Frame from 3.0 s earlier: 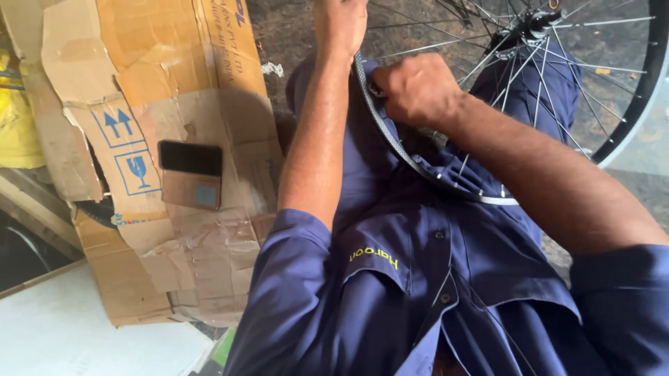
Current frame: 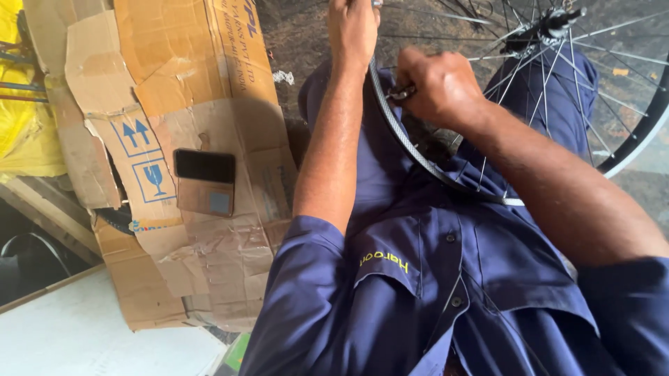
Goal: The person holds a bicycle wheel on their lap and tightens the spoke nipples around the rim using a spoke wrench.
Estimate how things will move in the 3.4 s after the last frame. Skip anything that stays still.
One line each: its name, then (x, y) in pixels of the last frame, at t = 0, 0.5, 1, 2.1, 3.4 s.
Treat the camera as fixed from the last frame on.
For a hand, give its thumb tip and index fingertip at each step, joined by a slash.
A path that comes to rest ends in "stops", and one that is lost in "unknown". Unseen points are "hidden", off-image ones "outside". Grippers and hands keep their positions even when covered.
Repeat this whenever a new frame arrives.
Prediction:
black spoked bicycle wheel: (531, 33) hidden hidden (602, 63) outside
small round metal spoke wrench: (401, 93) (398, 85) hidden (482, 93) hidden
right hand: (399, 95)/(407, 76) (397, 100)/(386, 72) (392, 107)/(388, 85) (466, 94)/(467, 78) (401, 76)/(401, 70)

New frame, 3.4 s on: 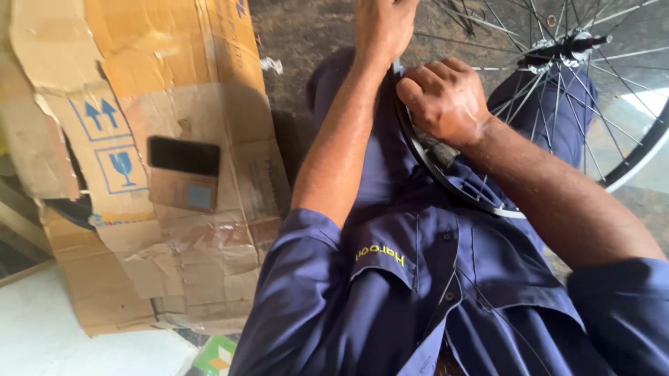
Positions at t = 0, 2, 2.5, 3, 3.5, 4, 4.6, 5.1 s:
black spoked bicycle wheel: (550, 53) (549, 72) (552, 69) (548, 67) (547, 69) (551, 75) stops
small round metal spoke wrench: hidden (424, 143) (415, 100) (419, 98) (423, 96) (432, 104) (429, 104) (429, 100)
left hand: outside outside/(410, 3) outside/(411, 10) outside/(411, 3) outside outside outside outside
right hand: (412, 94)/(414, 89) (429, 150)/(425, 139) (418, 95)/(421, 86) (419, 116)/(417, 94) (427, 110)/(430, 94) (433, 117)/(431, 92) (428, 115)/(420, 89) (430, 116)/(438, 95)

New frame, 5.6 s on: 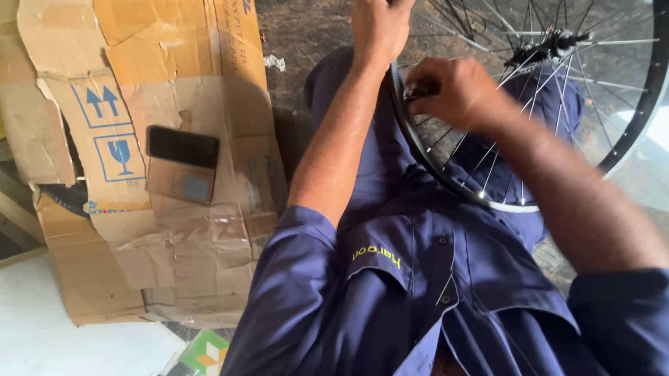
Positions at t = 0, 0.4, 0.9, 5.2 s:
black spoked bicycle wheel: (538, 50) (538, 57) (530, 57) (522, 53)
small round metal spoke wrench: (416, 92) (411, 97) (409, 95) (403, 101)
left hand: outside (397, 3)/outside (391, 10)/outside outside
right hand: (413, 105)/(415, 84) (416, 101)/(415, 90) (411, 109)/(405, 85) (404, 124)/(396, 89)

